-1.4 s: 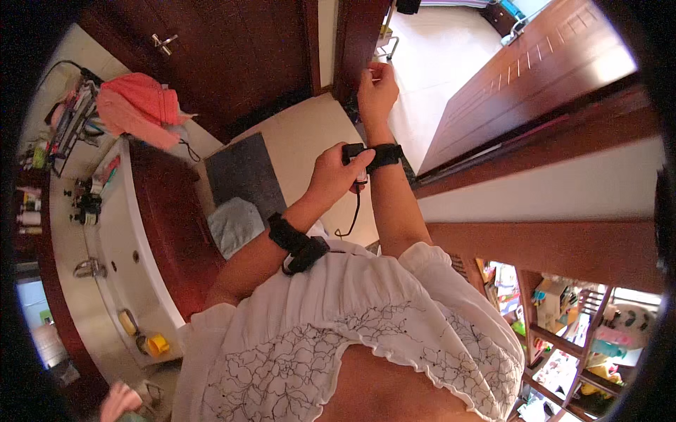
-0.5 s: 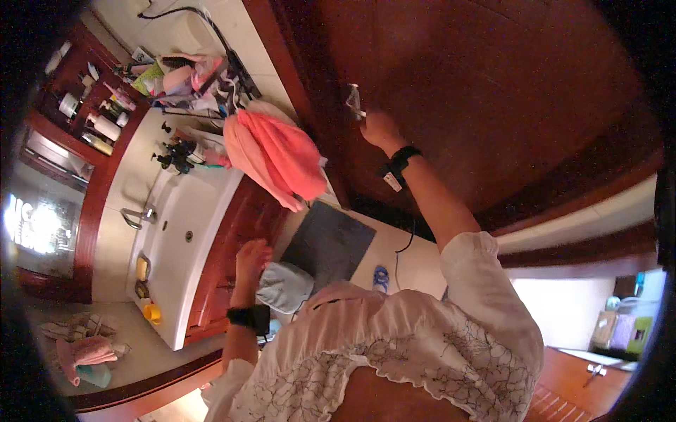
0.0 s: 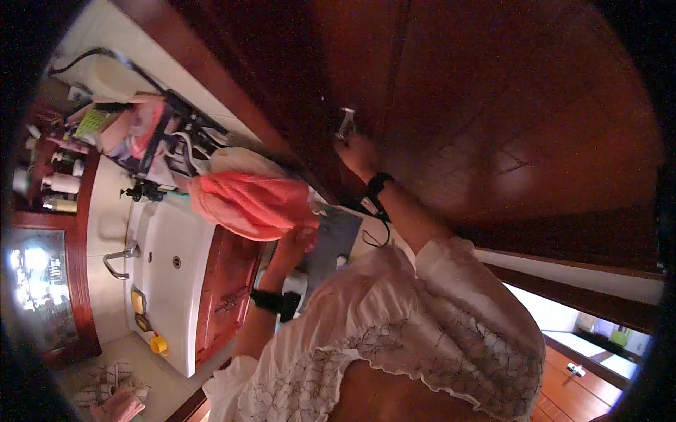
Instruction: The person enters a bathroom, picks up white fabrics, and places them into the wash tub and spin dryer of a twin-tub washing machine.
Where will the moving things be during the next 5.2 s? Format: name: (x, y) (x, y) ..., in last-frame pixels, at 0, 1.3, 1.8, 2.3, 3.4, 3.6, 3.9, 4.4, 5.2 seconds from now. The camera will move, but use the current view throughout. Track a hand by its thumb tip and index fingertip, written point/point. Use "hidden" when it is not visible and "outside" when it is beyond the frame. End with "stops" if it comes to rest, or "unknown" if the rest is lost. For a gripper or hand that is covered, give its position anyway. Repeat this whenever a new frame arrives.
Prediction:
dark wooden door: (475, 127) (547, 80) (541, 73) (540, 103) hidden hidden hidden hidden hidden
left hand: (309, 234)/(313, 233) (363, 56)/(366, 58) (373, 22)/(374, 24) (388, 2)/(389, 3) outside outside outside outside outside
right hand: (333, 143)/(346, 148) (461, 45)/(458, 56) (499, 65)/(498, 79) (507, 88)/(501, 99) outside outside outside outside (484, 24)/(488, 27)

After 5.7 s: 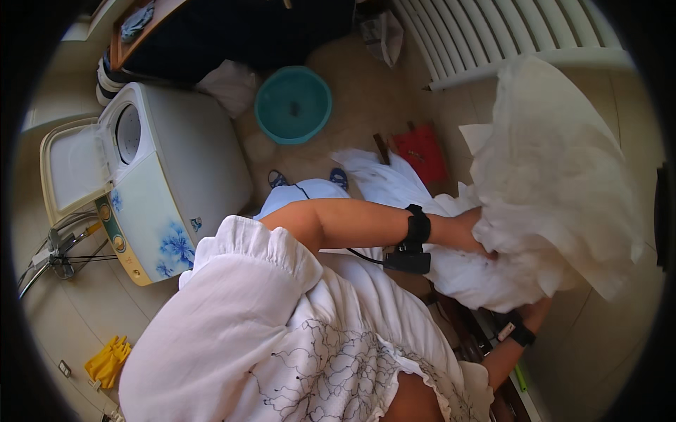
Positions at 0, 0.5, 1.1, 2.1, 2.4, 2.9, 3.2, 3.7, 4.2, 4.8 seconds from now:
large dry white sheet bundle: (523, 206) (346, 135) stops
large wash tub lid with blue flowers: (153, 224) (153, 224) (157, 221) (103, 259) (109, 264) stops
round perforated plastic spin cover: hidden hidden hidden hidden hidden hidden hidden (145, 136) (126, 78) (148, 22)
wet white fabric: hidden hidden hidden (130, 225) (130, 225) (130, 225) (130, 225) (130, 225) (130, 225) (179, 209)
left hand: (488, 262)/(512, 217) (276, 155)/(272, 152) (197, 226)/(175, 210) (87, 286)/(79, 285) (113, 124)/(116, 119) (185, 129)/(188, 131) (188, 125)/(194, 127) (159, 124)/(164, 128) (116, 132)/(107, 127) (205, 207)/(201, 210)
right hand: (537, 280)/(534, 270) (450, 189)/(455, 177) (293, 140)/(291, 131) (156, 115)/(143, 105) (146, 88)/(148, 75) (143, 91)/(144, 81) (141, 93)/(143, 84) (141, 92)/(144, 82) (143, 67)/(145, 69) (145, 132)/(148, 134)

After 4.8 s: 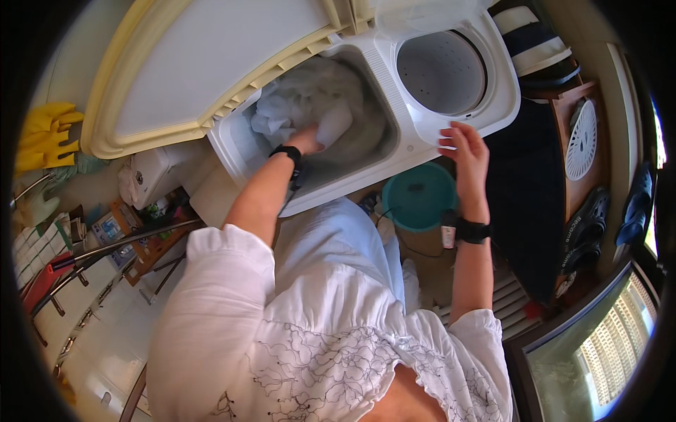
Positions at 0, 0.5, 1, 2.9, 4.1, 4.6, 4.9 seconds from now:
wet white fabric: (317, 114) (295, 119) (314, 144) (499, 75) (387, 86) (351, 110) (319, 92)
left hand: (322, 142)/(315, 131) (293, 148)/(285, 158) (304, 155)/(301, 147) unknown
right hand: (458, 129)/(451, 123) (331, 152)/(332, 123) (348, 158)/(345, 152) (570, 12)/outside (456, 55)/(464, 51) (378, 113)/(354, 98) (410, 77)/(384, 60)

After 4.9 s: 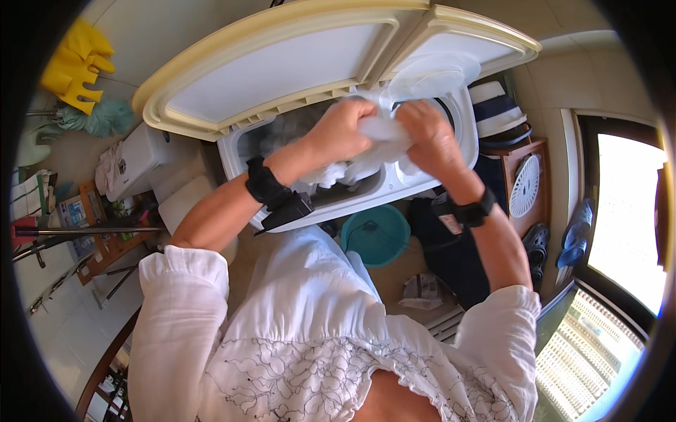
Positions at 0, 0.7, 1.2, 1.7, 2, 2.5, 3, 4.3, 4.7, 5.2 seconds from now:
wet white fabric: (378, 137) (418, 136) (354, 145) (359, 144) (394, 151) (471, 130) (360, 134) (425, 144) (366, 143) (352, 156)
left hand: (364, 142)/(362, 131) (428, 125)/(432, 108) (335, 165)/(341, 156) (336, 176)/(332, 133) (361, 154)/(355, 141) (513, 96)/(515, 71) (337, 140)/(336, 129) (464, 111)/(460, 83) (341, 143)/(340, 131) (340, 185)/(329, 145)
right hand: (414, 136)/(402, 122) (465, 132)/(463, 109) (360, 158)/(353, 131) (382, 145)/(378, 135) (431, 151)/(427, 131) (504, 107)/(510, 86) (385, 140)/(381, 119) (462, 109)/(473, 90) (380, 150)/(380, 129) (377, 163)/(372, 157)

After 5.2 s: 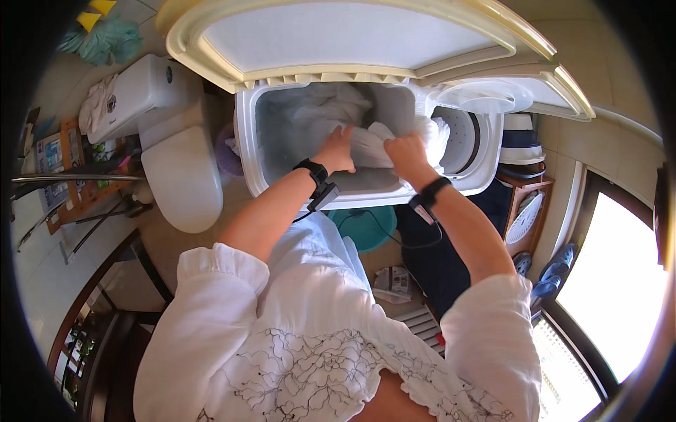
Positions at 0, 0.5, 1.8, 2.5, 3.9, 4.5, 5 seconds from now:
wet white fabric: (375, 145) (433, 153) (381, 136) (391, 125) (397, 118) (369, 131) (383, 128)
left hand: (353, 171)/(351, 125) (390, 139)/(393, 134) (353, 111)/(353, 104) (350, 84)/(351, 71) (370, 89)/(382, 81) (326, 115)/(342, 108) (357, 121)/(354, 119)
right hand: (400, 160)/(396, 152) (470, 172)/(471, 157) (407, 162)/(415, 148) (390, 141)/(370, 146) (438, 127)/(436, 128) (381, 150)/(400, 115) (409, 134)/(411, 113)

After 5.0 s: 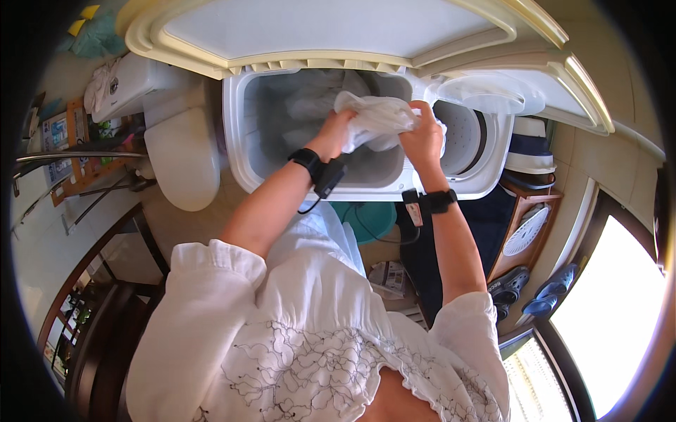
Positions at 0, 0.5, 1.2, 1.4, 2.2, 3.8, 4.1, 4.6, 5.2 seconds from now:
wet white fabric: (380, 119) (405, 124) (409, 128) (412, 132) (415, 134) (415, 132) (422, 131) (460, 146) (432, 126)
left hand: (355, 110)/(354, 109) (390, 115)/(396, 124) (391, 124)/(402, 125) (384, 129)/(395, 132) (370, 104)/(394, 116) (387, 110)/(400, 115) (388, 101)/(401, 112) (350, 115)/(348, 98) (334, 120)/(331, 115)
right hand: (406, 127)/(409, 106) (412, 117)/(425, 116) (387, 147)/(386, 108) (389, 138)/(379, 114) (385, 131)/(388, 131) (379, 124)/(388, 109) (398, 125)/(414, 112) (482, 139)/(473, 136) (431, 128)/(449, 140)

